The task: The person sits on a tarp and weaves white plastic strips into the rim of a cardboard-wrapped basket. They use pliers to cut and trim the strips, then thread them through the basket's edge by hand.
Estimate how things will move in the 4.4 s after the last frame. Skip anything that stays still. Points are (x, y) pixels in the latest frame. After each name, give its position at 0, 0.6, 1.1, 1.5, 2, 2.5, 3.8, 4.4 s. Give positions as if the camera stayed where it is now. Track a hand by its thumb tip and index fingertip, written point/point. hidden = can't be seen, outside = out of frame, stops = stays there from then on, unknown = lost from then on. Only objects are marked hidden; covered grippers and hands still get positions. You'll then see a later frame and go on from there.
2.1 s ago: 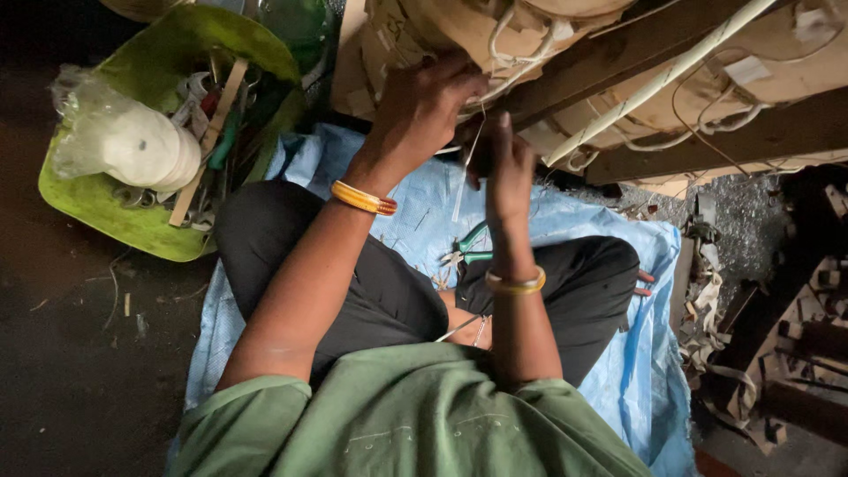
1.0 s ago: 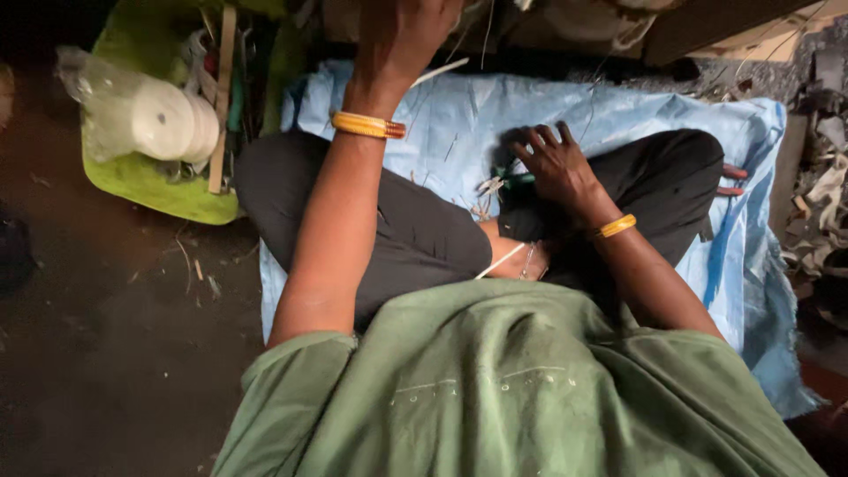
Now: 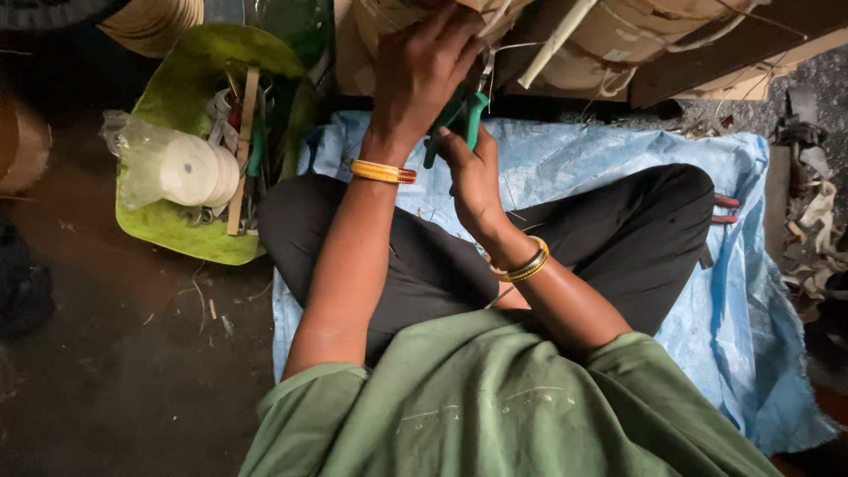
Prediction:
green-handled cutting pliers: (473, 109) (470, 124) (473, 179) (491, 201) (517, 195) (606, 187) stops
long white plastic strip: (501, 297) (501, 297) (501, 297) (501, 297) (318, 242) (590, 245) stops
thin coil lead wire: hidden hidden hidden hidden hidden hidden (672, 103) (651, 117)
right hand: (445, 126)/(436, 117) (451, 147)/(451, 166) (462, 197)/(470, 193) (455, 233)/(456, 228) (446, 223)/(455, 211) (623, 208)/(638, 203) (691, 115)/(689, 101) (648, 162)/(653, 139)

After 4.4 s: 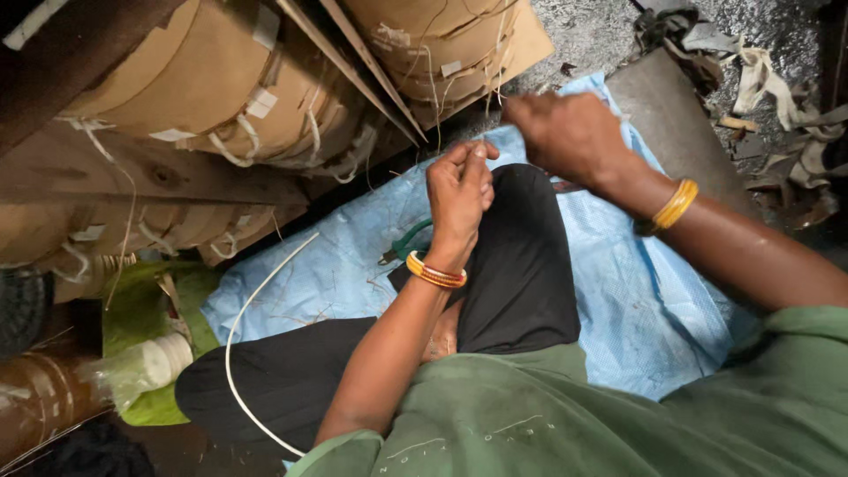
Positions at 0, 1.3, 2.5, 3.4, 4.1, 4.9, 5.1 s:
small metal knife: hidden (525, 125) (473, 122) hidden (546, 191) (582, 220) (592, 227)
thin coil lead wire: (488, 113) (504, 94) (479, 162) (463, 156) (473, 160) (448, 164) (448, 172)
left hand: (481, 151)/(496, 163) (485, 235)/(498, 251) (489, 199)/(506, 207) (471, 209)/(488, 218) (458, 205)/(475, 187) (449, 202)/(467, 204) (438, 203)/(449, 212)
right hand: (529, 141)/(517, 120) (542, 143)/(540, 154) (509, 108)/(489, 95) (504, 179)/(491, 167) (573, 198)/(572, 194) (609, 220)/(615, 207) (579, 182)/(568, 161)

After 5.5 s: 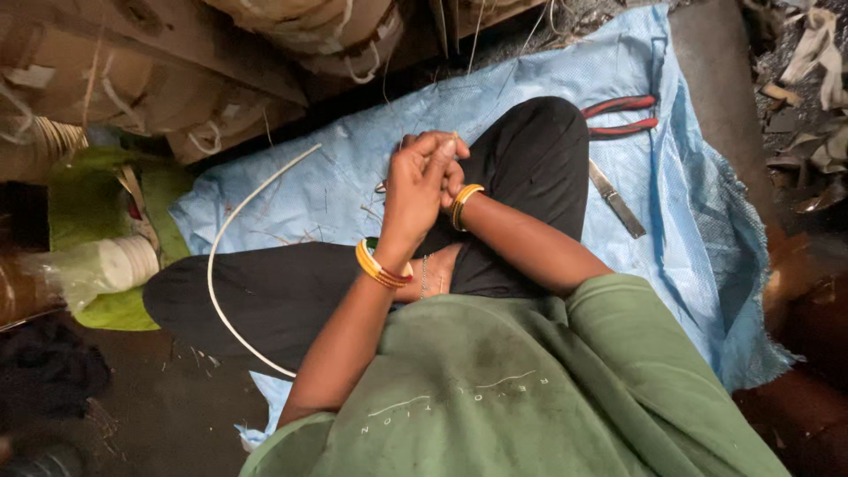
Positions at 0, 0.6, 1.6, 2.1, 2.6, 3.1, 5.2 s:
green-handled cutting pliers: (427, 160) (458, 141) (480, 193) (434, 222) (406, 194) (411, 218) (412, 170)
long white plastic strip: (223, 318) (223, 318) (256, 308) (265, 311) (261, 305) (272, 295) (293, 279)
left hand: (454, 139)/(466, 157) (434, 130)/(448, 148) (404, 259)/(408, 240) (383, 222)/(384, 196) (371, 215)/(375, 196) (386, 211)/(393, 177) (359, 177)/(358, 152)
right hand: (402, 180)/(393, 165) (446, 170)/(440, 155) (475, 215)/(477, 210) (455, 233)/(456, 221) (428, 204)/(430, 186) (429, 232)/(413, 200) unknown

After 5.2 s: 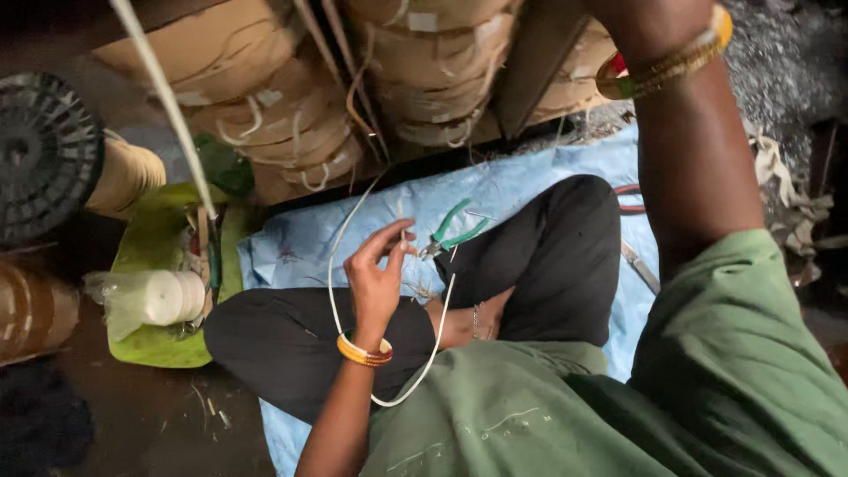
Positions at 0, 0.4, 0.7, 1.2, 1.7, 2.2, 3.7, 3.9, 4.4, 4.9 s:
short white sleeve piece: (400, 219) (494, 146) (526, 144) (519, 155) (520, 155) (513, 142) (521, 131) (507, 136) (510, 220) (527, 222)
short white sleeve piece: hidden hidden (548, 192) (529, 209) (532, 205) (546, 161) (554, 116) (553, 107) (543, 114) (543, 114)
thin coil lead wire: hidden hidden (537, 122) (527, 148) (530, 146) (532, 135) (527, 164) (530, 153) (515, 159) hidden
left hand: (406, 241)/(409, 220) (504, 171)/(508, 158) (531, 165)/(532, 164) (524, 176)/(526, 175) (525, 175)/(526, 176) (520, 161)/(526, 158) (519, 149)/(528, 154) (509, 156)/(516, 156) (513, 215)/(508, 213) (556, 165)/(561, 155)

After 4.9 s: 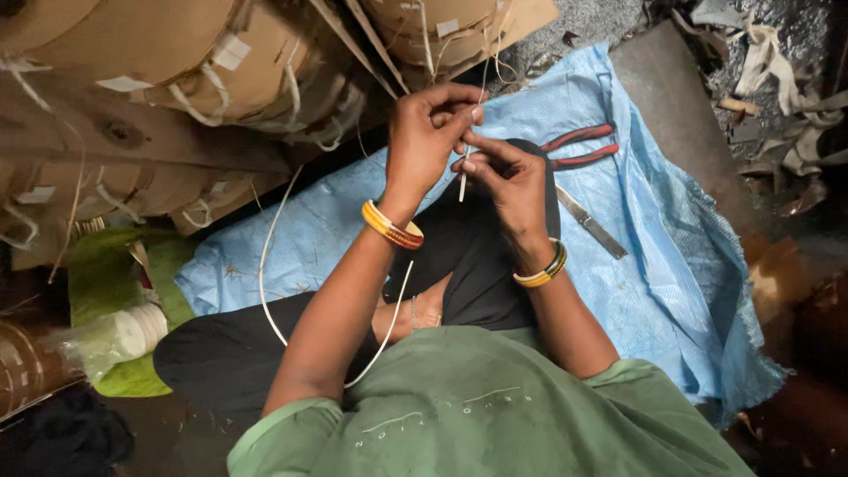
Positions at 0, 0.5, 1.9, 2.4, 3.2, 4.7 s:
short white sleeve piece: (464, 179) (463, 190) (466, 75) (463, 67) (464, 67) (463, 14)
thin coil lead wire: (482, 86) (483, 94) (471, 113) (471, 120) (473, 120) (459, 84)
left hand: (476, 109)/(483, 94) (476, 114)/(481, 99) (483, 28)/(466, 27) (479, 32)/(470, 27) (463, 45)/(461, 54) (416, 77)/(431, 52)
right hand: (468, 163)/(467, 142) (468, 180)/(463, 161) (464, 93)/(456, 100) (458, 93)/(453, 103) (459, 83)/(456, 88) (459, 45)/(455, 33)

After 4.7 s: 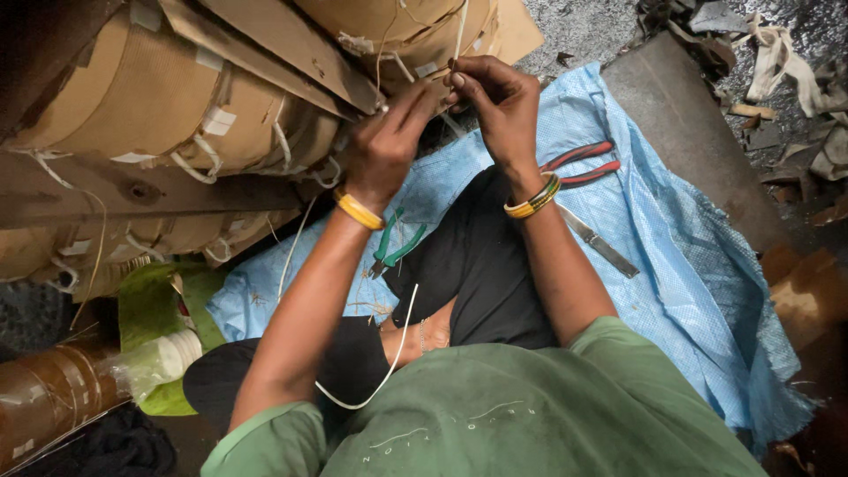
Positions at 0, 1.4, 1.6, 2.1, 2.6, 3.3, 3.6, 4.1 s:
short white sleeve piece: (457, 50) (456, 45) (455, 47) (455, 43) (456, 44) (458, 42) (461, 39) (465, 34)
thin coil lead wire: (450, 119) (463, 127) (448, 69) (459, 64) (477, 131) (466, 104) (469, 102) (470, 88)
left hand: (417, 112)/(429, 88) (434, 60)/(450, 38) (434, 64)/(449, 46) (441, 50)/(448, 41) (439, 52)/(443, 51) (439, 50)/(447, 46) (443, 47)/(455, 39) (441, 48)/(456, 33)
right hand: (457, 78)/(453, 67) (449, 73)/(462, 60) (451, 62)/(459, 66) (467, 62)/(484, 48) (462, 57)/(452, 68) (464, 59)/(454, 82) (458, 73)/(473, 59) (474, 68)/(494, 50)

